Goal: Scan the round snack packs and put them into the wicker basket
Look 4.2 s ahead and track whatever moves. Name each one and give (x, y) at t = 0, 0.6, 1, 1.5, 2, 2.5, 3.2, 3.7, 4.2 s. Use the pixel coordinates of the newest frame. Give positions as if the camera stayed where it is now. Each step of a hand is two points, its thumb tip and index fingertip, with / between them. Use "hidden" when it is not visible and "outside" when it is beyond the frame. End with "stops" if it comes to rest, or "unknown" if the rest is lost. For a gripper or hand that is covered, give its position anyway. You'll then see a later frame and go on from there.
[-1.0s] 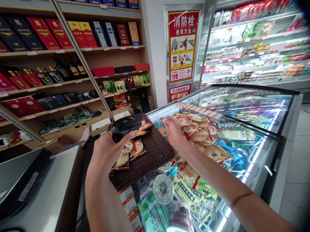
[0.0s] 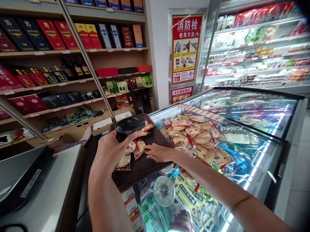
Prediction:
black handheld barcode scanner: (130, 126) (129, 126) (129, 126) (130, 126) (130, 126) (130, 126) (130, 126) (132, 127) (137, 133)
round snack pack with red edges: (139, 148) (143, 147) (143, 146) (141, 149) (141, 149) (140, 149) (141, 146) (147, 142) (159, 130)
left hand: (137, 131)/(126, 142) (137, 132)/(127, 143) (138, 132)/(126, 144) (137, 132)/(127, 143) (137, 132)/(129, 140) (137, 132)/(128, 141) (137, 132)/(128, 143) (138, 133)/(128, 144) (145, 141)/(132, 150)
right hand: (147, 157)/(147, 159) (150, 146)/(152, 145) (152, 148)/(153, 152) (151, 152)/(148, 151) (148, 153)/(145, 155) (146, 153)/(142, 152) (149, 141)/(148, 143) (152, 144)/(152, 136) (159, 122)/(160, 123)

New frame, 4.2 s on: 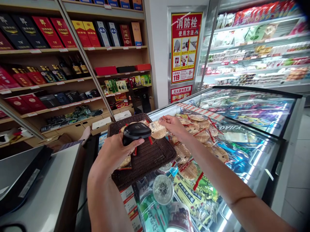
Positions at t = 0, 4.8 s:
right hand: (158, 122)/(159, 122) (159, 131)/(159, 129)

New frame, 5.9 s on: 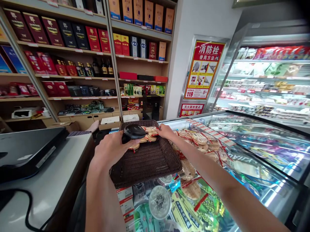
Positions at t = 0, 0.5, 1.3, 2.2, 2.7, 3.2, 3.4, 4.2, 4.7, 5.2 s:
black handheld barcode scanner: (137, 132) (136, 133) (156, 132) (141, 129) (136, 130) (151, 134) (154, 135) (149, 133) (138, 130) (149, 131)
round snack pack with red edges: (152, 131) (154, 135) (175, 135) (195, 134) hidden hidden hidden hidden hidden hidden
round snack pack with red edges: (151, 138) (151, 138) (151, 138) (151, 138) (153, 139) (175, 139) (177, 142) (187, 150) hidden hidden
round snack pack with red edges: hidden hidden (153, 144) (153, 144) (153, 144) (153, 144) (153, 144) (153, 144) (145, 142) (183, 141)
right hand: (155, 129)/(159, 129) (148, 129)/(151, 130) (178, 135)/(178, 132) (203, 132)/(207, 131) (157, 139)/(153, 137) (179, 139)/(174, 137) (180, 141)/(175, 140) (205, 158)/(187, 148) (146, 153)/(149, 141) (180, 144)/(175, 140)

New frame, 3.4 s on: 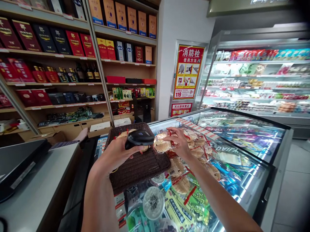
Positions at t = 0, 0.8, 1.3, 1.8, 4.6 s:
black handheld barcode scanner: (140, 139) (135, 137) (124, 135) (135, 135) (116, 138)
round snack pack with red edges: (162, 142) (174, 149) hidden hidden hidden
round snack pack with red edges: (144, 148) (144, 148) (135, 146) (168, 141) hidden
left hand: (145, 146)/(140, 150) (140, 144)/(131, 150) (130, 141)/(119, 151) (140, 143)/(129, 151) (123, 144)/(113, 149)
right hand: (167, 141)/(163, 140) (192, 155)/(175, 147) (137, 157)/(140, 145) (167, 144)/(162, 141) unknown

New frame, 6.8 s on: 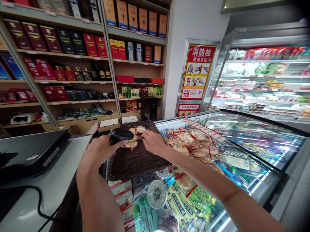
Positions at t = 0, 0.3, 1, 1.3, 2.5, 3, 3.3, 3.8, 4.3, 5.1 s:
black handheld barcode scanner: hidden hidden (148, 138) (152, 140) (160, 148) (158, 147) (159, 147) (158, 147) (145, 140) (136, 137)
round snack pack with red edges: (131, 144) (129, 145) (170, 141) (174, 156) (186, 147) (199, 137) (189, 138) (188, 134) (188, 134) hidden
round snack pack with red edges: (133, 131) (133, 131) (133, 131) (133, 131) (133, 131) (133, 131) (133, 131) (133, 131) (133, 131) (137, 143)
right hand: (145, 140)/(142, 138) (127, 144)/(130, 136) (172, 143)/(171, 141) (180, 159)/(177, 153) (194, 156)/(188, 150) (204, 145)/(206, 136) (190, 144)/(192, 136) (199, 142)/(193, 140) (198, 145)/(199, 140) unknown

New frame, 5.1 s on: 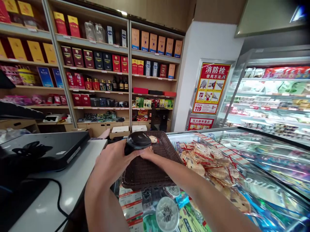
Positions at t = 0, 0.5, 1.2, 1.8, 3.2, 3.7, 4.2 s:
black handheld barcode scanner: (156, 144) (150, 141) (167, 146) (178, 155) (144, 144) (138, 144) (142, 145)
round snack pack with red edges: (152, 152) (152, 161) (185, 159) (190, 166) hidden hidden hidden

